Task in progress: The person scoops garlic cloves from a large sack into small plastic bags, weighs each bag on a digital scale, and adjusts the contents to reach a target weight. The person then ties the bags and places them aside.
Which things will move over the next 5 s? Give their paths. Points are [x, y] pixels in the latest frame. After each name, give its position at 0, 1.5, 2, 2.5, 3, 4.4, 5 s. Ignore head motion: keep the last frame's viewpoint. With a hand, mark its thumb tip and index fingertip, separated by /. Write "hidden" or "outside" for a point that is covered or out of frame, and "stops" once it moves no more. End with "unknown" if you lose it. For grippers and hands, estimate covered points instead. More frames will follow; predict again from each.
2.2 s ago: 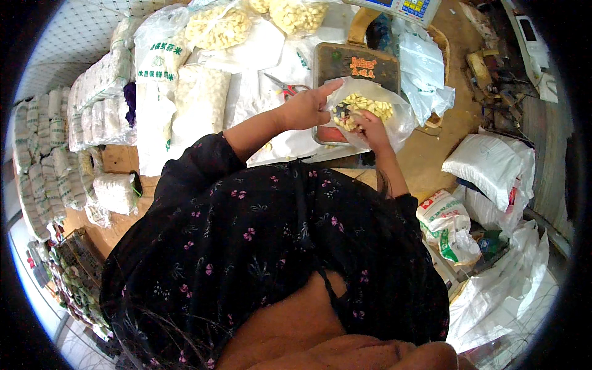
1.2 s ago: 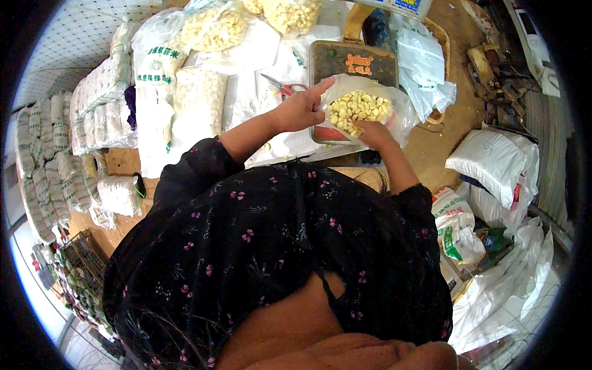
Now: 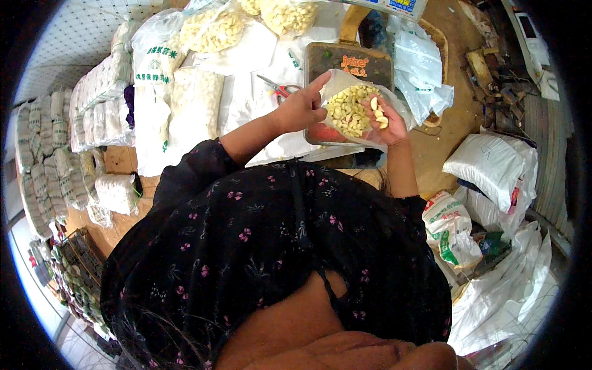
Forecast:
small clear bag of garlic cloves: [354, 111] [354, 112] [354, 112] [354, 112] [354, 112] [348, 107] [366, 103]
left hand: [323, 112]/[328, 73] [266, 133]/[262, 116] [264, 141]/[262, 127] [265, 146]/[263, 132] [261, 148]/[259, 135] [214, 134]/[216, 122] [168, 150]/[158, 148]
right hand: [384, 102]/[371, 95] [397, 94]/[369, 98] [399, 102]/[376, 99] [375, 115]/[367, 99] [385, 109]/[380, 104] [372, 119]/[371, 115] [238, 127]/[236, 116]

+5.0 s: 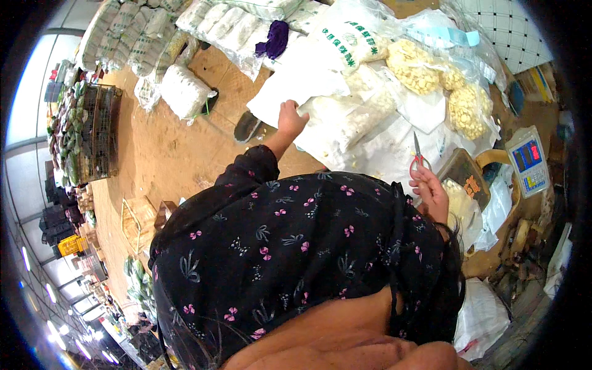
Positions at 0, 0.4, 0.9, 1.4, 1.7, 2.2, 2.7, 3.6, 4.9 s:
small clear bag of garlic cloves: [460, 213] [460, 213] [460, 213] [460, 213] [460, 213] [461, 201] [461, 203] [458, 210] [494, 297]
nearly empty white plastic bag with green print: [310, 91] [319, 78] [349, 82] [496, 211] [484, 300] [451, 238] [448, 231] [459, 234] [465, 225]
left hand: [306, 117]/[297, 105] [316, 88]/[312, 80] [346, 72]/[347, 73] [499, 249]/[509, 234] [468, 287]/[485, 285] [457, 197]/[458, 192] [457, 180]/[458, 180] [466, 190]/[460, 195] [464, 209]/[465, 200]
right hand: [421, 181]/[419, 168] [402, 178]/[404, 165] [399, 164]/[410, 148] [484, 245]/[476, 205] [473, 271]/[466, 246] [461, 243]/[451, 231] [454, 224]/[446, 220] [474, 261]/[464, 259] [471, 255]/[489, 246]

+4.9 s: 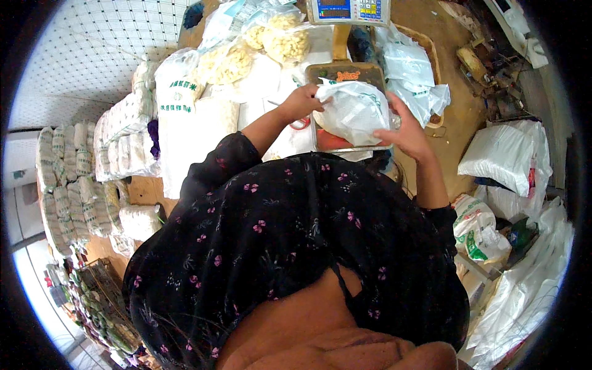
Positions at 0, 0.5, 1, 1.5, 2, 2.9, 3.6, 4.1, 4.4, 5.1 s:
nearly empty white plastic bag with green print: [354, 111] [353, 97] [348, 91] [348, 73] [361, 42] [192, 117] [201, 112] [164, 148] [160, 156] [269, 98]
left hand: [331, 103]/[329, 96] [319, 83]/[321, 86] [311, 77]/[315, 79] [308, 67]/[314, 71] [287, 38]/[302, 38] [164, 164]/[169, 154] [170, 161]/[176, 150] [148, 193]/[152, 181] [148, 198]/[152, 187] [198, 136]/[217, 139]
right hand: [380, 123]/[390, 96] [393, 109]/[400, 101] [386, 98]/[394, 86] [393, 81]/[399, 68] [432, 47]/[445, 24] [351, 113]/[351, 105] [373, 94]/[365, 95] [368, 95]/[365, 97] [356, 89]/[348, 86] [294, 133]/[292, 120]

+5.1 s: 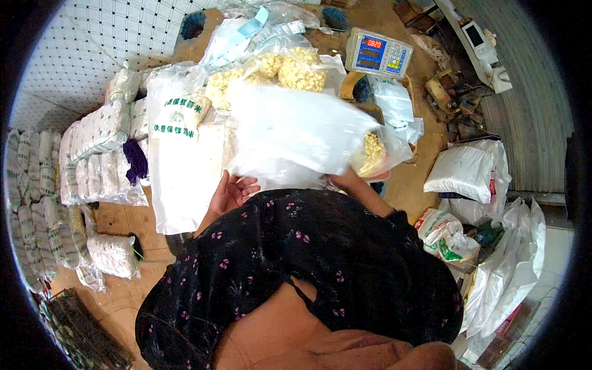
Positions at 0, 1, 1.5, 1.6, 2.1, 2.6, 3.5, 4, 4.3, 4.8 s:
full white garlic pack with green print: [215, 148] [215, 148] [215, 148] [215, 148] [215, 148] [215, 148] [225, 160] [229, 159] [233, 176] [234, 178]
partly filled garlic pack with green print: [180, 104] [180, 104] [184, 112] [187, 111] [166, 114] [174, 112] [180, 115] stops
peeled garlic clove: hidden [241, 105] hidden hidden hidden [189, 81] [194, 80] [194, 80] [194, 80] hidden
left hand: [225, 171]/[247, 175] [207, 183]/[212, 185] [223, 228]/[228, 228] [221, 224]/[225, 223] [186, 106]/[180, 93] [180, 105]/[179, 105] [208, 150]/[203, 155] [207, 183]/[202, 176] [221, 195]/[205, 183] [222, 199]/[222, 188]
right hand: [322, 170]/[319, 157] [235, 99]/[235, 99] [188, 84]/[196, 78] [191, 80]/[198, 75] [191, 58]/[194, 58] [179, 74]/[182, 67] [242, 147]/[245, 146] [255, 166]/[254, 146] [262, 178]/[259, 157] [267, 180]/[259, 175]

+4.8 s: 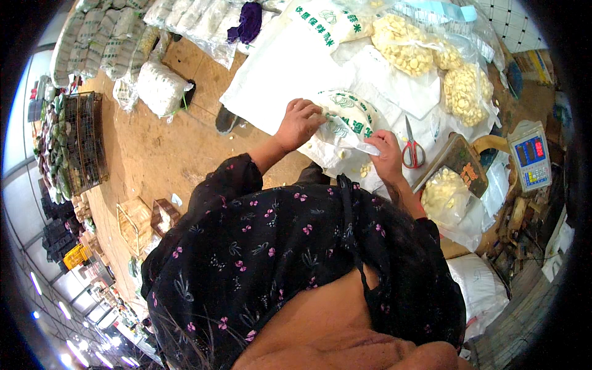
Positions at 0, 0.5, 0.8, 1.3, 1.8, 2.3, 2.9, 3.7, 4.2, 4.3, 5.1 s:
full white garlic pack with green print: [346, 120] [352, 128] [342, 128] [354, 133] [347, 131] [350, 133] [349, 135] [342, 131] stops
red-handled scissors: [412, 144] [410, 143] [409, 142] [404, 143] [403, 154] [398, 141] [387, 129] [382, 126] [371, 125] [373, 132] [396, 133]
left hand: [316, 126]/[326, 118] [315, 114]/[316, 110] [308, 110]/[310, 107] [339, 126]/[340, 115] [333, 115]/[332, 114] [335, 116]/[335, 111] [335, 116]/[334, 112] [327, 117]/[326, 101] [320, 117]/[321, 112] stops
right hand: [370, 150]/[370, 141] [394, 130]/[396, 120] [409, 151]/[415, 152] [403, 153]/[412, 150] [393, 167]/[404, 159] [399, 161]/[411, 138] [394, 142]/[402, 126] [380, 139]/[389, 124] [368, 138]/[377, 120] [368, 141]/[376, 123] [388, 145]/[402, 143]

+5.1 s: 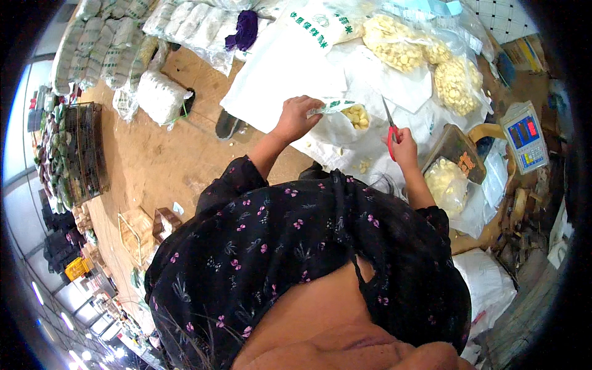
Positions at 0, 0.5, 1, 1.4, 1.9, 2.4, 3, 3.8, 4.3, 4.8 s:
full white garlic pack with green print: [339, 123] [345, 126] [343, 124] [344, 129] [332, 124] [328, 121] [371, 136] [434, 210] [434, 206] [439, 209]
red-handled scissors: [392, 128] [386, 121] [398, 140] [398, 140] [398, 140] [398, 140] [398, 140] hidden hidden hidden
left hand: [319, 114]/[322, 106] [341, 124]/[346, 113] [330, 121]/[332, 105] [328, 122]/[339, 114] [270, 138]/[265, 114] [308, 137]/[319, 118] [335, 145]/[354, 121] [441, 215]/[434, 199] [449, 195]/[434, 197] [458, 192]/[446, 195]
right hand: [385, 139]/[398, 136] [380, 134]/[383, 124] [346, 137]/[347, 137] [361, 130]/[363, 125] [357, 153]/[371, 121] [343, 141]/[345, 109] [377, 175]/[399, 142] [432, 233]/[430, 215] [445, 222]/[427, 208] [450, 223]/[433, 210]

